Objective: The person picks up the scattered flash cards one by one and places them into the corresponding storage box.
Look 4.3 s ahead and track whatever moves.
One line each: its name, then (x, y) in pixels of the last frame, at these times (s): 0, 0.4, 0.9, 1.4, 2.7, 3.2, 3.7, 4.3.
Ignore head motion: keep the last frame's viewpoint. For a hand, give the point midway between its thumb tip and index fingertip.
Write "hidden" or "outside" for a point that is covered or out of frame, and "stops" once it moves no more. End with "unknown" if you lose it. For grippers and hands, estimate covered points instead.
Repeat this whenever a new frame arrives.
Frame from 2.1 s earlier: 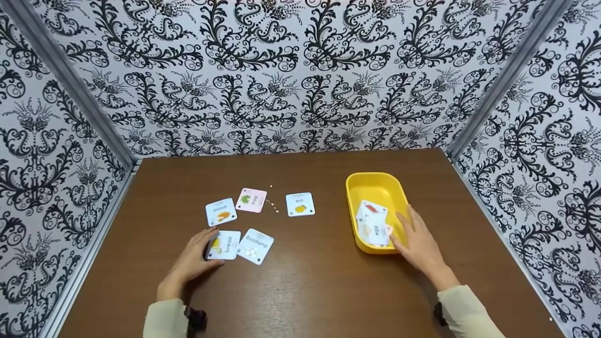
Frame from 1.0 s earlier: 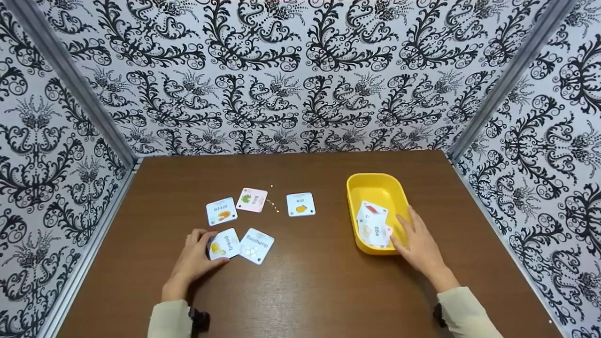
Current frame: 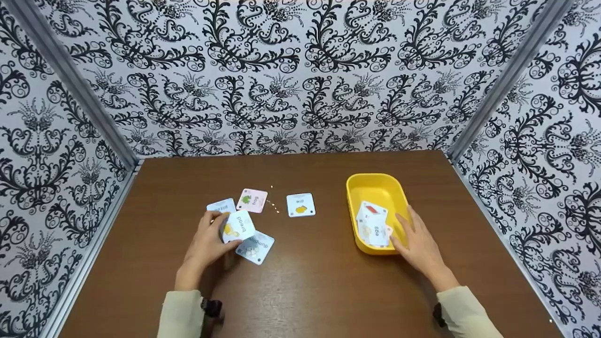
light blue bread flash card: (238, 227) (255, 217) (281, 205) (316, 200) (381, 222) (380, 224) (376, 234) (376, 234)
left hand: (236, 230) (253, 221) (282, 207) (314, 203) (377, 225) (378, 227) (374, 225) (356, 216)

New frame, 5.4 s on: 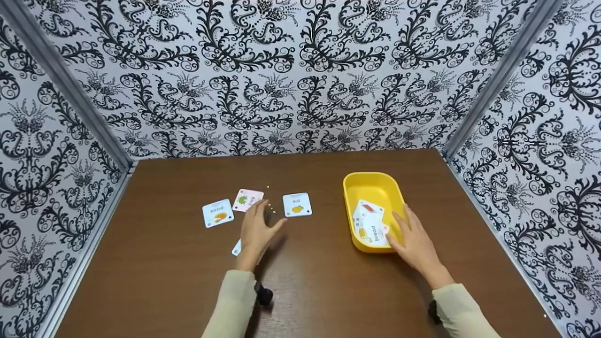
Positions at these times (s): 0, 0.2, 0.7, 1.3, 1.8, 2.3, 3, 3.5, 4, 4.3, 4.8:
light blue pizza flash card: (218, 213) (218, 213) (218, 213) (218, 213) (221, 213) (220, 218) (220, 216) (228, 207) (242, 201) (251, 197) (271, 193)
left hand: (278, 212) (268, 212) (249, 212) (231, 211) (220, 217) (216, 220) (218, 220) (227, 211) (240, 204) (250, 200) (271, 197)

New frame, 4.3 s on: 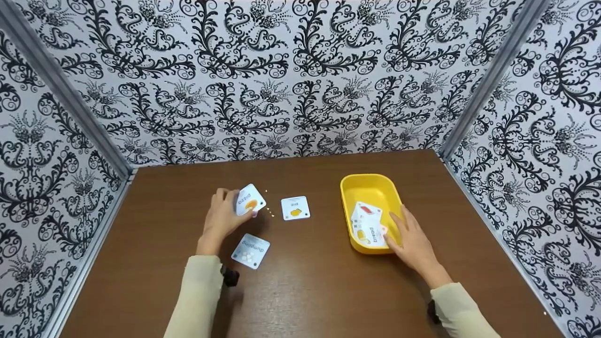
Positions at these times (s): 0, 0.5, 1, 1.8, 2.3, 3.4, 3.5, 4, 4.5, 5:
light blue pizza flash card: (249, 201) (268, 197) (293, 195) (330, 205) (352, 216) (373, 235) stops
left hand: (248, 204) (269, 201) (292, 199) (329, 208) (351, 218) (360, 226) (356, 226) (329, 225) (297, 233) (269, 244)

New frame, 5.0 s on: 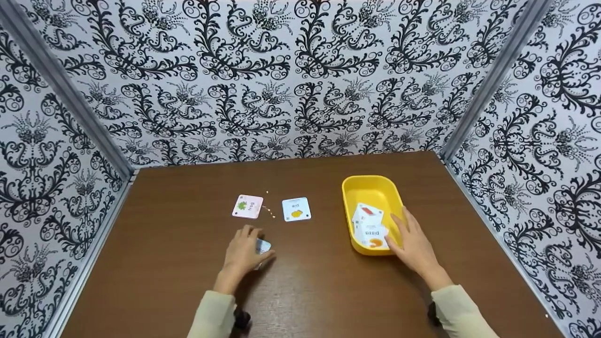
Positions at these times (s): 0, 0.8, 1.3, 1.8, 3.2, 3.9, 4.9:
light blue dumpling flash card: (261, 248) (255, 249) (256, 249) (258, 248) (286, 230) (321, 217) (366, 222)
left hand: (270, 245) (254, 253) (254, 255) (255, 254) (283, 236) (318, 223) (361, 228)

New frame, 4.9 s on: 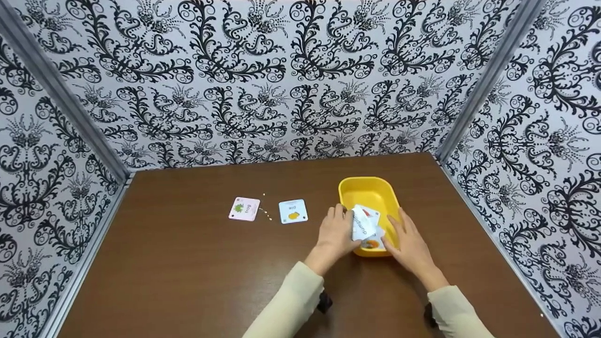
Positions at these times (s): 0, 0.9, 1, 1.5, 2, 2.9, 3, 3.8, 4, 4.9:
light blue dumpling flash card: (362, 223) (360, 233) (365, 236) stops
left hand: (358, 230) (360, 237) (359, 237) (350, 232) (333, 225) (296, 217) (294, 216) (289, 219) (288, 221) (288, 228)

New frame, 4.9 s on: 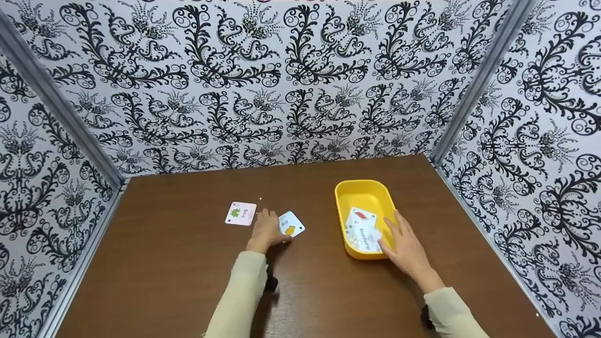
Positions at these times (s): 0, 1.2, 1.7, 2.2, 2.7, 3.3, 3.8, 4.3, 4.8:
light blue pie flash card: (290, 224) (312, 222) (330, 217) (349, 221) (364, 228) (367, 230) (367, 240) stops
left hand: (285, 232) (306, 228) (324, 224) (342, 227) (356, 231) (359, 232) (353, 228) (321, 217) (282, 214)

